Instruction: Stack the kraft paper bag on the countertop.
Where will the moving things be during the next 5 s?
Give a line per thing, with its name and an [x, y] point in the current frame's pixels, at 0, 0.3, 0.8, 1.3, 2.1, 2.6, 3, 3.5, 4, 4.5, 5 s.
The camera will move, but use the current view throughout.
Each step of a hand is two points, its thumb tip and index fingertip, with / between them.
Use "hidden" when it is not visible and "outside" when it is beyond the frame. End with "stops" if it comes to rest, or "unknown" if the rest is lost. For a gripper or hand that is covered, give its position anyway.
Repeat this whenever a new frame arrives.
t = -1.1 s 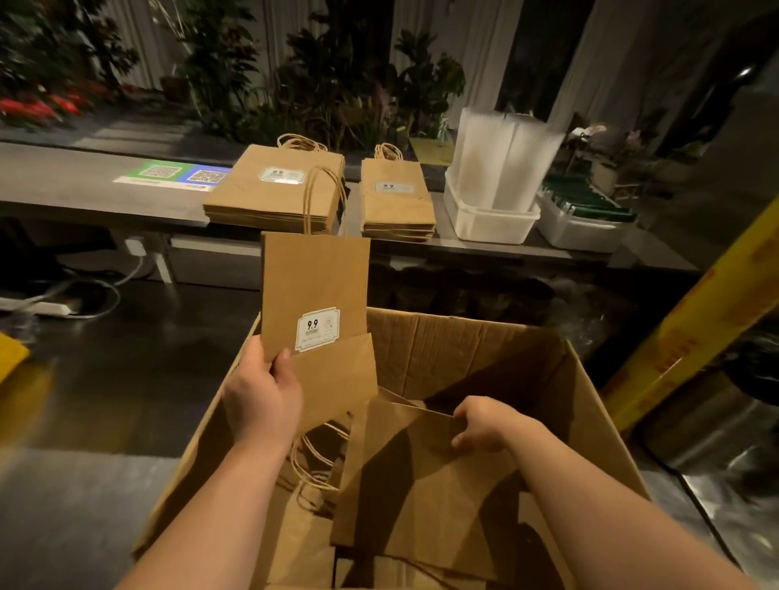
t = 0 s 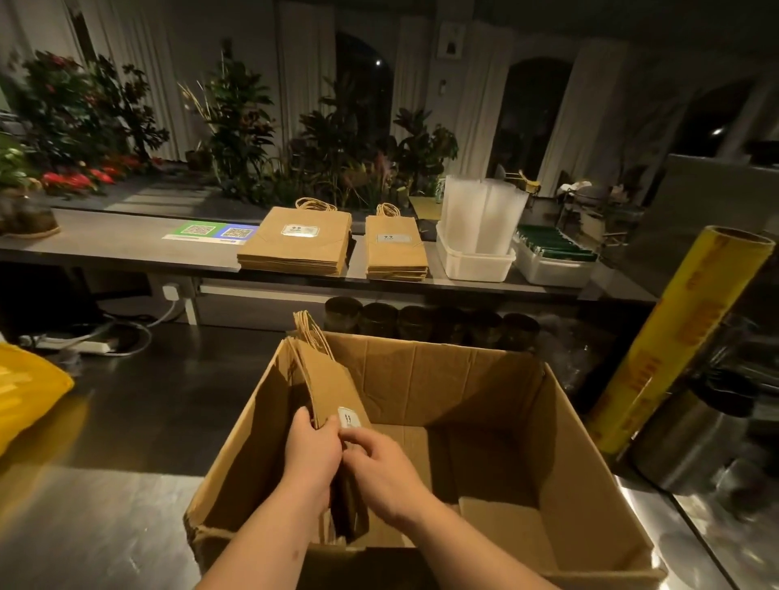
bunch of wide kraft paper bags: [333, 420] [356, 422] [275, 292] [268, 312] [294, 187] [295, 229] stops
left hand: [334, 414]/[317, 402] [323, 397]/[319, 375] [197, 299]/[196, 276] [191, 327]/[191, 307] [251, 206]/[243, 191] [257, 239]/[242, 232] unknown
right hand: [339, 443]/[327, 429] [388, 412]/[419, 398] [320, 319]/[330, 306] [305, 360]/[312, 334] [329, 213]/[337, 201] [334, 250]/[339, 240] [328, 241]/[337, 243] [328, 234]/[349, 229] [319, 272]/[331, 254] stops

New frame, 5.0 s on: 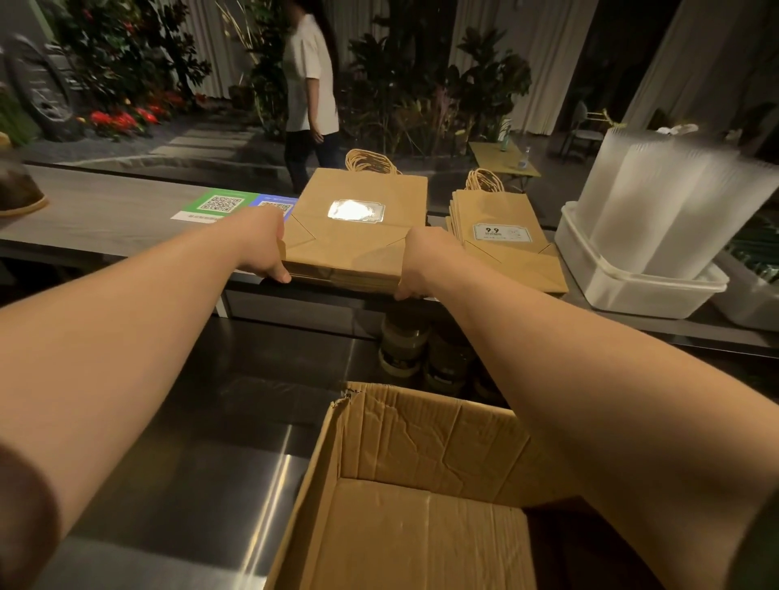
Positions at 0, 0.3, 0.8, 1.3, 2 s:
left hand: [287, 279]/[277, 243] [303, 282]/[287, 247] [319, 338]/[300, 325] [298, 293]/[268, 222] [287, 271]/[272, 247]
right hand: [393, 293]/[410, 253] [423, 286]/[429, 279] [513, 409]/[518, 408] [401, 296]/[429, 254] [394, 289]/[413, 268]

